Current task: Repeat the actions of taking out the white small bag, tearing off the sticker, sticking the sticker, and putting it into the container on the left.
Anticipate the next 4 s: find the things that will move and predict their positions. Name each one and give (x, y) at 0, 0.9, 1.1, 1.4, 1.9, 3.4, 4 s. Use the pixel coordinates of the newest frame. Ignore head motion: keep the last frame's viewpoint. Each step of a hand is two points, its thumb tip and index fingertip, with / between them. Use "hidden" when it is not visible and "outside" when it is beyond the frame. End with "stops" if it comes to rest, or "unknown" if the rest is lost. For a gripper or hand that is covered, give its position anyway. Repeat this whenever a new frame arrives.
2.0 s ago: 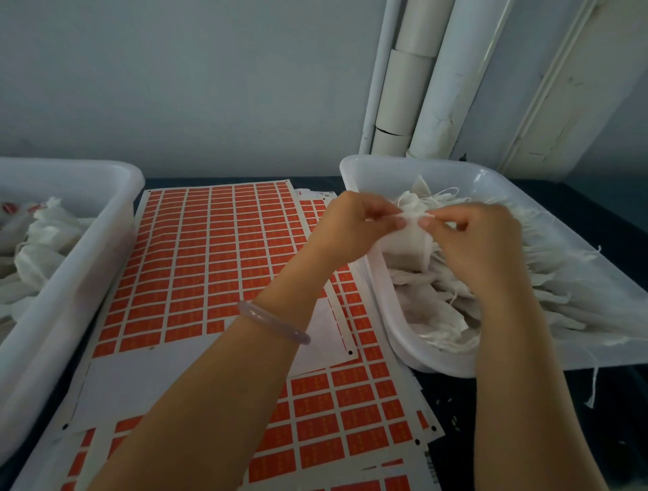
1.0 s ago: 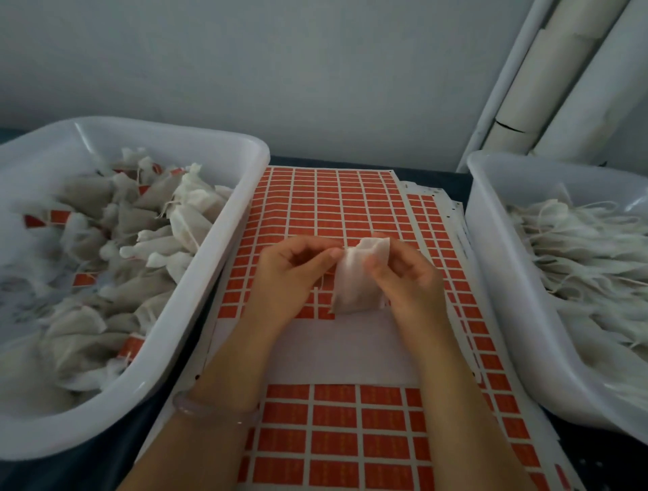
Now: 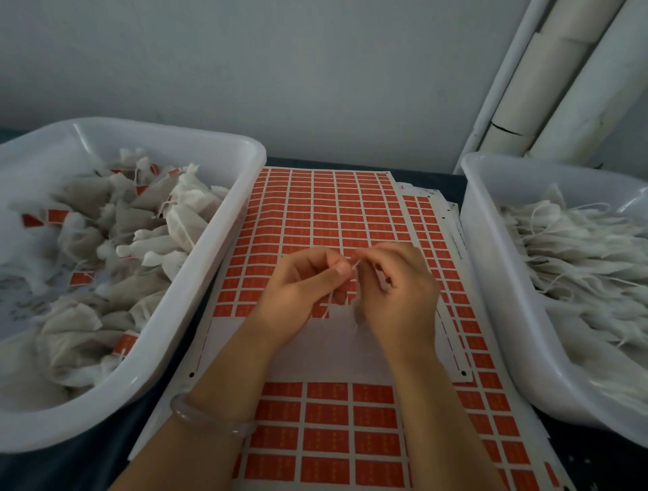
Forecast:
white drawstring tea bag: (359, 309) (342, 277) (343, 285) (353, 301) (328, 293) (341, 319) (343, 312)
left hand: (354, 264)/(357, 280) (349, 299)/(361, 277) (345, 297)/(353, 274) (339, 284)/(349, 285) (337, 256)/(341, 272) (357, 283)/(358, 293) (352, 283)/(350, 274)
right hand: (363, 258)/(363, 249) (336, 292)/(338, 292) (336, 297)/(333, 292) (345, 273)/(346, 277) (318, 296)/(319, 292) (342, 288)/(344, 290) (350, 285)/(348, 286)

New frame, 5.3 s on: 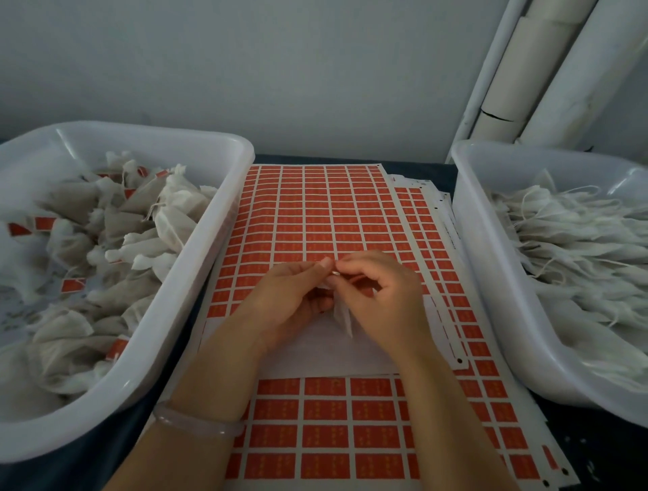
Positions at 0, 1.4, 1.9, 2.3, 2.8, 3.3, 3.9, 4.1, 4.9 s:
white drawstring tea bag: (342, 313) (338, 310) (340, 329) (340, 321) (315, 319) (284, 280) (282, 259) stops
left hand: (333, 261)/(350, 280) (350, 277)/(341, 275) (326, 321)/(336, 287) (344, 289)/(346, 294) (331, 279)/(327, 298) (266, 238)/(264, 235) (334, 314)/(326, 272) (336, 312)/(322, 266) (345, 283)/(336, 266)
right hand: (329, 275)/(328, 261) (349, 253)/(342, 266) (330, 274)/(333, 292) (356, 252)/(354, 268) (379, 240)/(367, 255) (403, 226)/(378, 235) (440, 234)/(425, 256) (446, 236)/(406, 262) (353, 277)/(338, 261)

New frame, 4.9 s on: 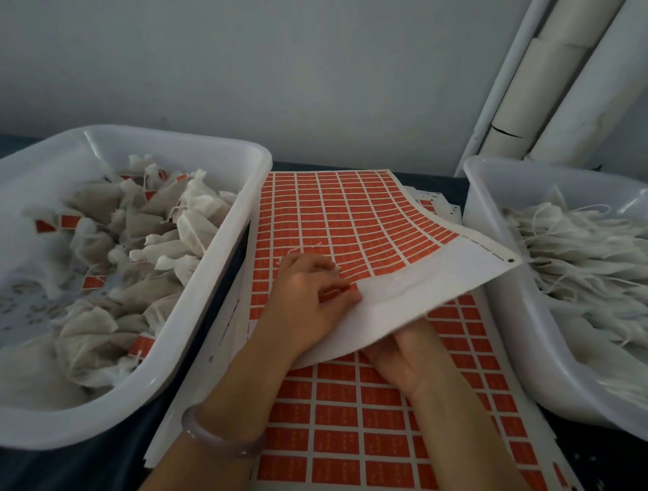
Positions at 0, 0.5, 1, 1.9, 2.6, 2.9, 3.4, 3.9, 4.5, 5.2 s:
white drawstring tea bag: (309, 265) (309, 265) (309, 265) (309, 265) (309, 265) (309, 265) (309, 265) (309, 265) (348, 294) (353, 296)
red sticker label: hidden hidden hidden hidden (343, 288) (328, 280) (340, 275) (376, 265) (358, 291) (374, 261)
left hand: (358, 290)/(349, 273) (347, 285)/(346, 277) (354, 292)/(353, 277) (350, 289)/(352, 287) (349, 288)/(352, 281) (324, 263)/(327, 270) (335, 260)/(328, 253) (303, 248)/(279, 235) (332, 277)/(302, 280) (323, 284)/(332, 279)
right hand: (366, 285)/(351, 268) (342, 331)/(331, 293) (360, 299)/(376, 268) (354, 302)/(367, 278) (355, 304)/(366, 281) (361, 289)/(364, 276) (351, 254)/(329, 279) (372, 267)/(369, 267) (356, 281)/(348, 284) (375, 261)/(373, 261)

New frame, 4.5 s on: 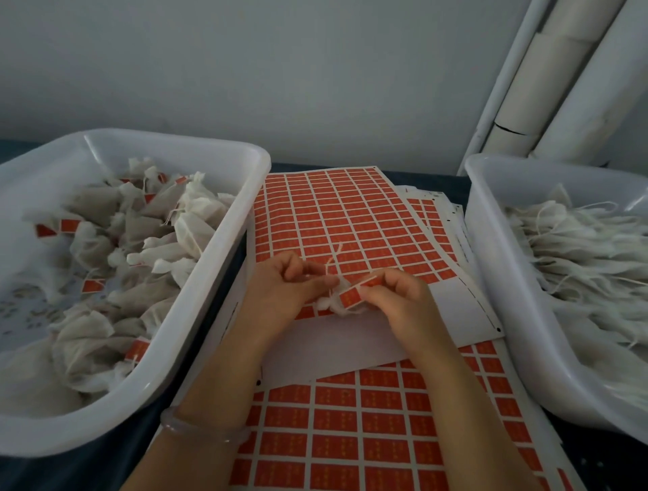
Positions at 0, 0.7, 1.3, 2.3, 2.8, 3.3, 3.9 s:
white drawstring tea bag: (342, 299) (348, 300) (352, 315) (347, 310) (349, 310) (350, 311) (350, 315)
red sticker label: (357, 294) (374, 263) (350, 285) (355, 278) (355, 272) (357, 273) (349, 278)
left hand: (331, 279)/(300, 283) (323, 286)/(331, 282) (351, 302)/(365, 263) (342, 273)/(333, 259) (343, 275)/(352, 263) (341, 274)/(357, 262) (341, 277)/(355, 273)
right hand: (355, 284)/(347, 287) (374, 262)/(372, 263) (352, 279)/(356, 277) (350, 276)/(347, 279) (351, 273)/(361, 270) (353, 274)/(358, 271) (344, 283)/(352, 279)

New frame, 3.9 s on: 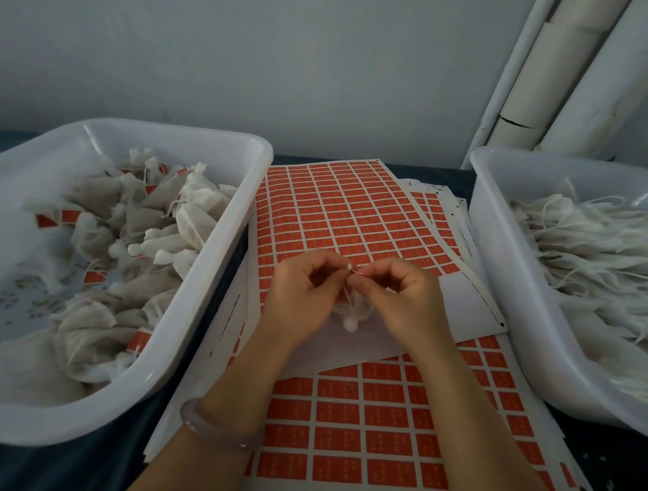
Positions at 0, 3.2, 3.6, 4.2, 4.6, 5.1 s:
white drawstring tea bag: (352, 308) (140, 213) stops
partly used red sticker sheet: (347, 245) (367, 260) (346, 254) stops
red sticker label: (351, 270) (118, 248) stops
white drawstring tea bag: hidden (422, 231) (337, 276) (340, 298) (332, 300) (361, 304)
left hand: (344, 270)/(358, 266) (410, 182)/(411, 176) (327, 236)/(328, 235) (371, 269)/(369, 259) (345, 270)/(350, 275) (374, 277)/(381, 274)
right hand: (347, 275)/(355, 272) (408, 254)/(400, 244) (366, 250)/(370, 261) (359, 269)/(354, 272) (387, 250)/(388, 257) (365, 255)/(354, 274)

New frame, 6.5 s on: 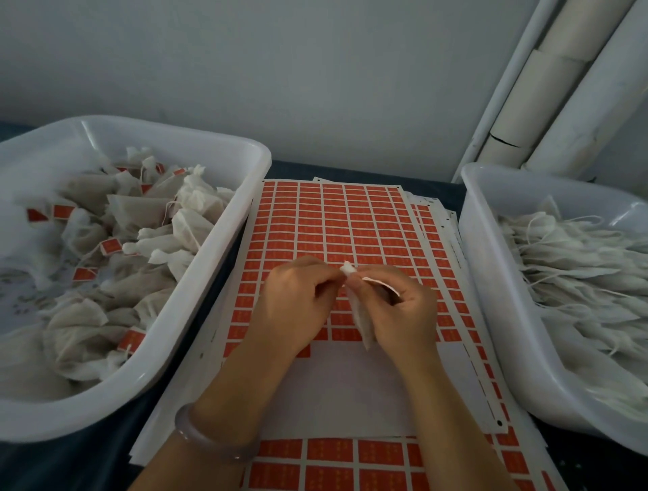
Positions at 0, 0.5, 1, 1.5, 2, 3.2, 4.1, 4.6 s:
white drawstring tea bag: (359, 309) (343, 314) (348, 325) (345, 326) (346, 329) (337, 320) (351, 320) (344, 319)
left hand: (336, 276)/(346, 269) (343, 270)/(355, 275) (354, 289)/(358, 297) (350, 284)/(357, 290) (357, 295)/(363, 296) (343, 293)/(352, 296) (341, 283)/(354, 292) (347, 284)/(352, 275)
right hand: (348, 276)/(349, 269) (342, 281)/(342, 277) (347, 275)/(341, 279) (336, 291)/(338, 285) (342, 295)/(339, 293) (344, 285)/(348, 292) (378, 267)/(371, 272) (348, 277)/(346, 270)

